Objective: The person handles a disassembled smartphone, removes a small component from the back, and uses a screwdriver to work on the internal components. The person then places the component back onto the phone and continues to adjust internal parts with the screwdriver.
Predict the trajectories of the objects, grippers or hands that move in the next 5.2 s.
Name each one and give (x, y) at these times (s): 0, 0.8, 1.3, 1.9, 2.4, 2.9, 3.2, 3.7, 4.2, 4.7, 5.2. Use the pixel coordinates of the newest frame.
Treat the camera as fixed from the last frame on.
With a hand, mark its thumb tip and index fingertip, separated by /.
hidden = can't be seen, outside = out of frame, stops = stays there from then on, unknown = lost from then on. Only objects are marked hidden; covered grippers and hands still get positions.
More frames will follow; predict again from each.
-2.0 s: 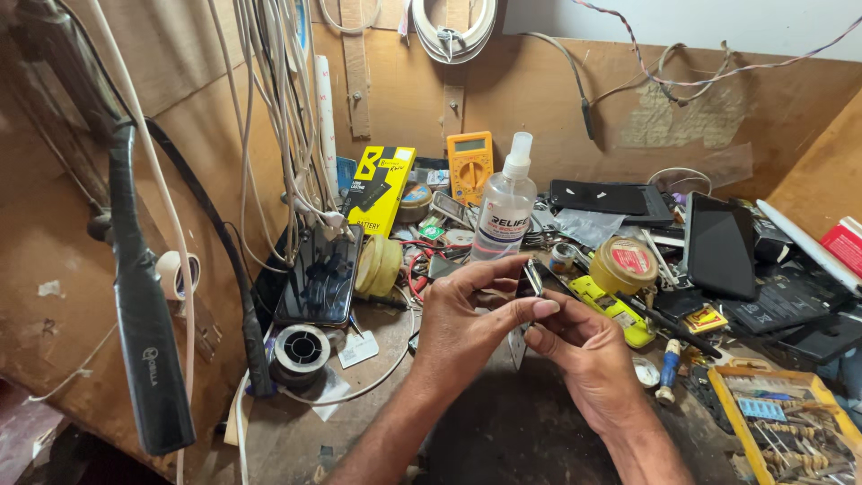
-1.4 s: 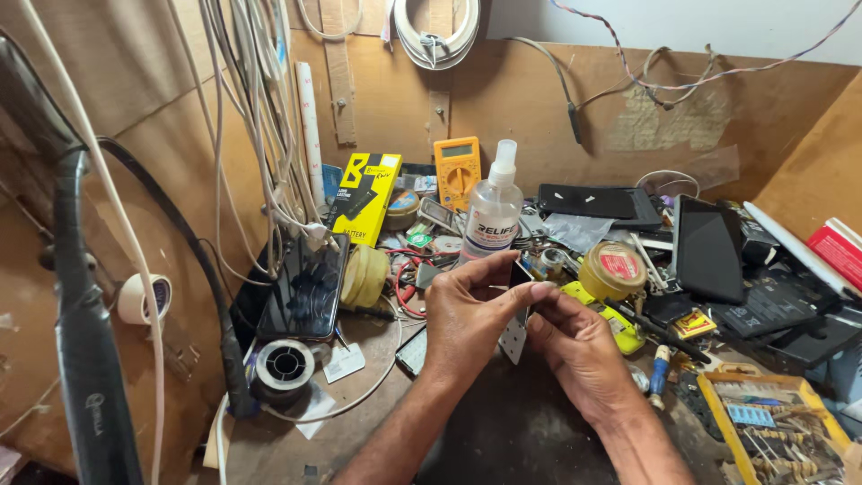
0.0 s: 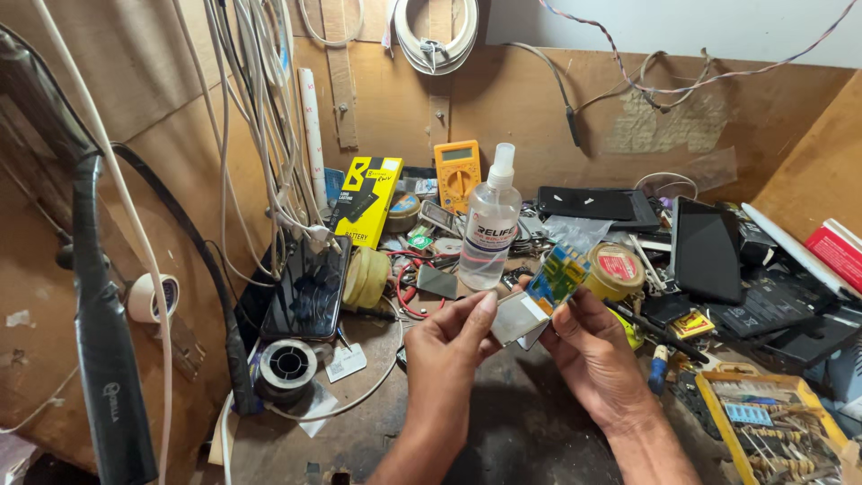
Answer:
phone circuit board with display: (545, 294) (538, 292) (536, 292) (553, 293) (555, 305) (551, 316) (555, 318) (554, 330) (554, 323) (551, 325) (540, 292)
left hand: (489, 305)/(494, 298) (492, 305)/(499, 293) (511, 305)/(513, 290) (538, 335)/(544, 314) (547, 315)/(543, 294) (552, 392)/(545, 307) (599, 400)/(540, 273) (584, 401)/(547, 296) (538, 317)/(534, 269) (536, 314)/(535, 264) (532, 349)/(552, 275)
right hand: (559, 308)/(551, 278) (559, 298)/(544, 279) (565, 287)/(548, 281) (586, 292)/(552, 290) (585, 301)/(569, 299) (582, 298)/(553, 297) (583, 304)/(555, 301) (580, 316)/(558, 314) (579, 306)/(558, 305) (574, 312)/(552, 312) (569, 303)/(553, 299)

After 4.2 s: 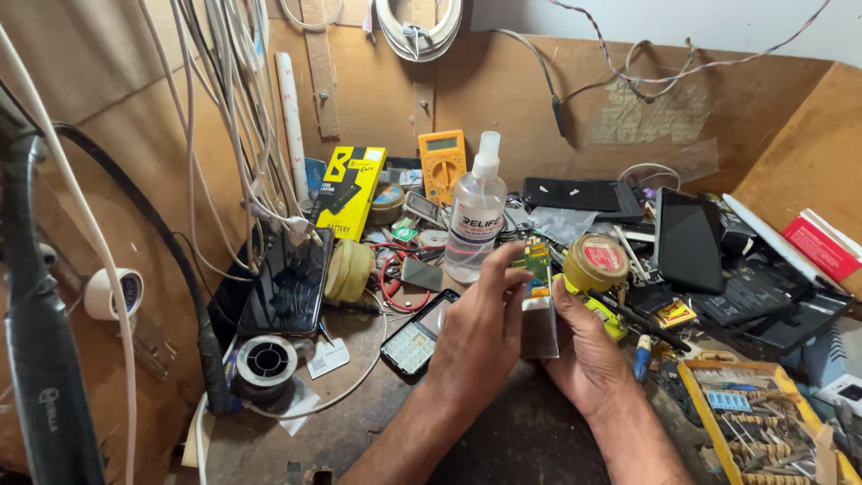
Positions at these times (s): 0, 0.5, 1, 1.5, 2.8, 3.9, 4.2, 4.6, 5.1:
phone circuit board with display: (537, 299) (535, 302) (523, 269) (530, 289) (498, 293) (496, 299) (484, 298) (490, 290) (487, 298)
black phone front housing with keypad: (419, 335) (419, 335) (419, 335) (419, 335) (419, 335) (419, 335) (419, 335) (419, 335) (418, 286)
left hand: (522, 291)/(518, 243) (520, 289)/(518, 239) (517, 325)/(536, 249) (523, 360)/(518, 274) (487, 257)/(488, 255) (519, 274)/(506, 266) (501, 275)/(495, 258) (430, 260)/(423, 239) (436, 312)/(403, 281)
right hand: (562, 282)/(541, 283) (556, 288)/(535, 290) (552, 280)/(535, 277) (562, 275)/(528, 280) (526, 279)/(495, 273) (515, 304)/(505, 280) (497, 304)/(495, 281) (489, 292)/(492, 271) (483, 294)/(490, 274)

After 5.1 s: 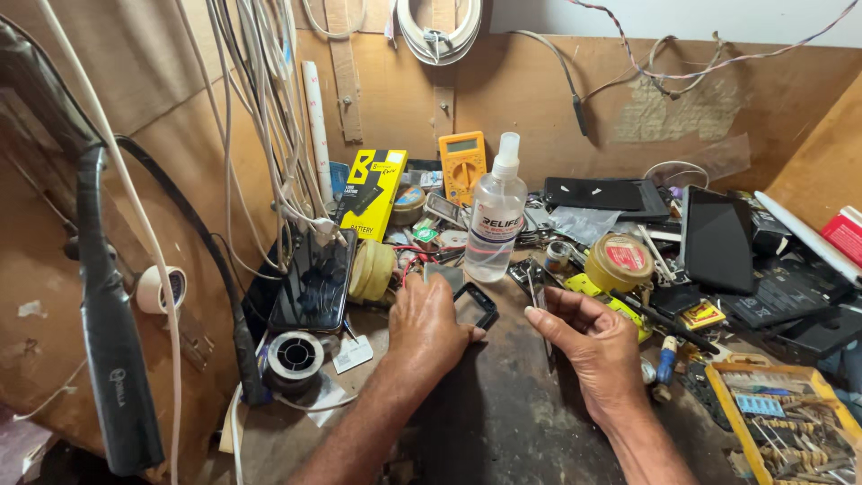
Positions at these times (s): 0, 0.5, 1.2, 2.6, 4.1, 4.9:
phone circuit board with display: (541, 321) (560, 309) (566, 311) (505, 299) (497, 295) (492, 293)
black phone front housing with keypad: (469, 313) (490, 324) (502, 329) (485, 308) (468, 294) (460, 292)
left hand: (481, 335)/(443, 299) (487, 296)/(492, 297) (491, 292)/(505, 290) (461, 284)/(483, 259) stops
right hand: (538, 317)/(543, 292) (556, 312)/(562, 290) (563, 316)/(572, 291) (495, 317)/(521, 284) (486, 313)/(516, 282) (482, 311)/(504, 286)

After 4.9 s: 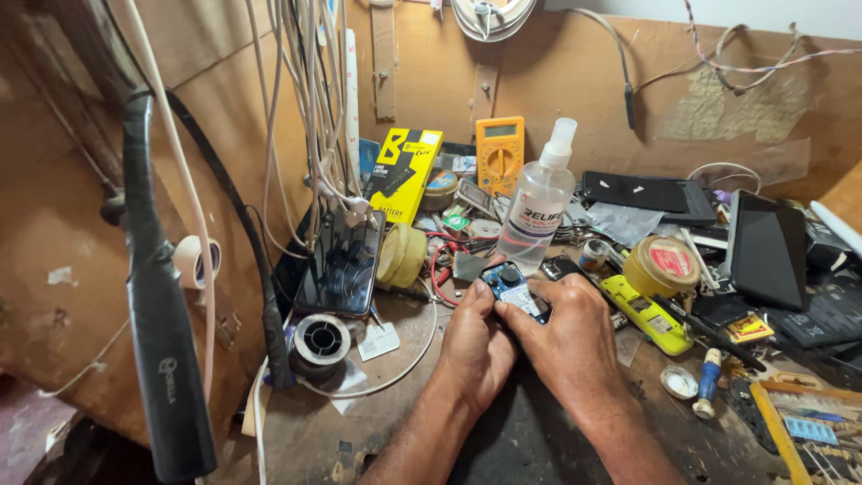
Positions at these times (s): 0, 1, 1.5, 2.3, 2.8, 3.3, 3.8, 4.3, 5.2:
phone circuit board with display: (515, 292) (517, 291) (514, 293) (521, 320) (521, 325) (527, 335) (526, 343) (527, 342) (525, 333)
black phone front housing with keypad: (501, 299) (502, 298) (516, 316) (519, 328) (518, 333) (525, 341) (524, 349) (526, 347) (523, 338)
left hand: (480, 280)/(505, 256) (482, 277)/(506, 255) (478, 272)/(507, 254) (520, 293)/(514, 268) (523, 293)/(508, 265) (526, 299)/(515, 269) (531, 315)/(525, 279) (535, 315)/(533, 280) (522, 306)/(518, 277)
right hand: (504, 311)/(529, 287) (504, 312)/(530, 286) (499, 318)/(537, 287) (569, 335)/(548, 345) (554, 345)/(545, 356) (565, 302)/(548, 306) (542, 310)/(533, 317) (546, 309)/(537, 317) (581, 316)/(612, 296)

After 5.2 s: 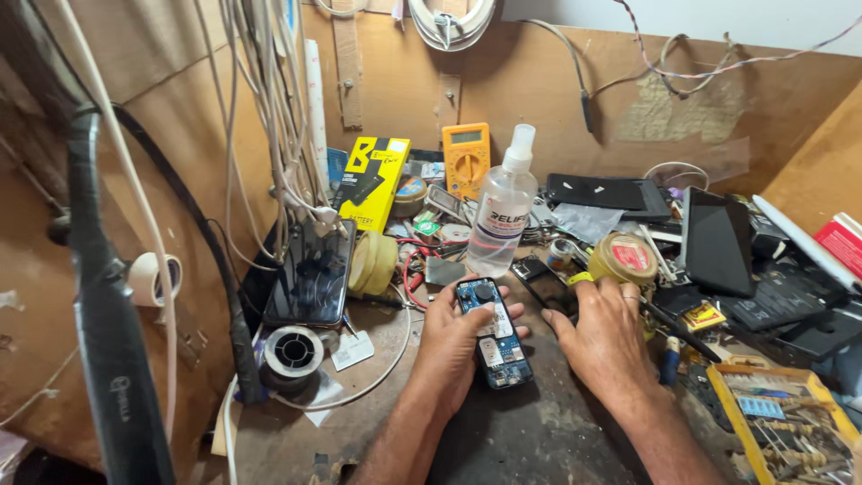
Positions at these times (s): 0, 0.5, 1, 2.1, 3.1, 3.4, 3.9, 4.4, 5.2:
phone circuit board with display: (494, 334) (498, 330) (502, 332) (500, 327) (507, 325) (512, 331) (532, 336) (544, 334) (521, 330)
black phone front housing with keypad: (493, 339) (496, 336) (501, 337) (498, 338) (494, 339) (502, 351) (520, 357) (528, 353) (528, 310)
black phone rear frame: (545, 284) (542, 288) (546, 291) (524, 322) (507, 340) (512, 344) (533, 348) (541, 347) (549, 331)
left hand: (490, 309)/(487, 281) (449, 280)/(485, 273) (506, 312)/(501, 281) (450, 276)/(490, 271) (469, 274)/(491, 269) (486, 281)/(504, 276) (512, 297)/(515, 285) (532, 303)/(530, 285) (497, 316)/(510, 307)
right hand: (548, 316)/(577, 295) (542, 315)/(588, 300) (552, 316)/(587, 307) (520, 342)/(554, 303) (494, 359)/(525, 314) (545, 309)/(550, 302) (522, 277)/(522, 286) (545, 272)/(543, 281) (532, 329)/(531, 306)

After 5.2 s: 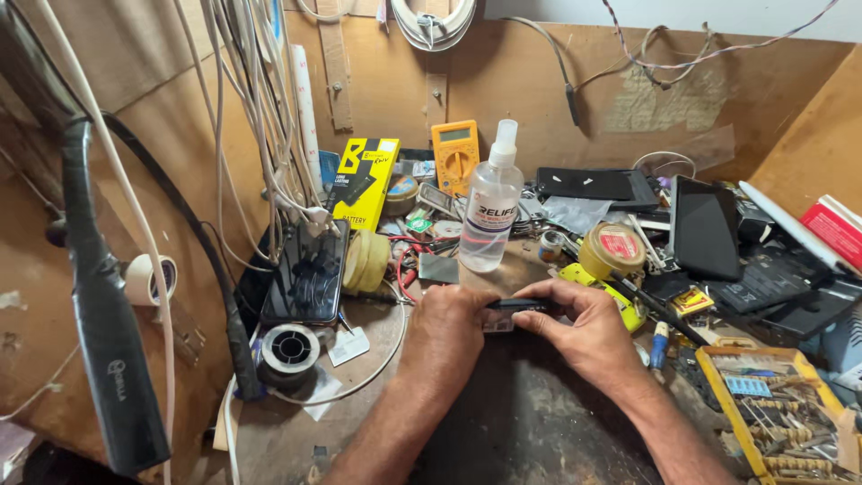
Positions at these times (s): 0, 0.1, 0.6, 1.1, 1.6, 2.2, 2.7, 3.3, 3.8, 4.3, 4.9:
phone circuit board with display: (510, 323) (507, 323) (493, 321) (495, 312) (495, 314) (523, 321) (488, 315) (489, 314) (419, 295) (469, 340) (475, 343)
black phone front housing with keypad: (516, 303) (516, 302) (495, 302) (498, 292) (494, 294) (502, 325) (495, 297) (498, 298) (439, 300) (486, 349) (493, 351)
black phone rear frame: (506, 317) (507, 316) (493, 316) (495, 309) (495, 313) (523, 322) (488, 315) (489, 314) (420, 296) (468, 340) (474, 344)
left hand: (485, 310)/(498, 301) (487, 312)/(496, 304) (465, 319)/(470, 292) (467, 316)/(476, 280) (469, 315)/(469, 289) (489, 308)/(476, 291) (465, 295)/(466, 266) (472, 285)/(461, 265) (404, 248)/(409, 251) (488, 307)/(488, 298) (490, 307)/(494, 300)
right hand: (520, 321)/(519, 299) (517, 320)/(515, 301) (516, 319)/(519, 300) (521, 311)/(521, 295) (519, 324)/(519, 288) (536, 288)/(550, 247) (526, 330)/(517, 314) (528, 319)/(519, 305) (657, 280)/(638, 273) (599, 352)/(613, 352) (585, 358)/(609, 361)

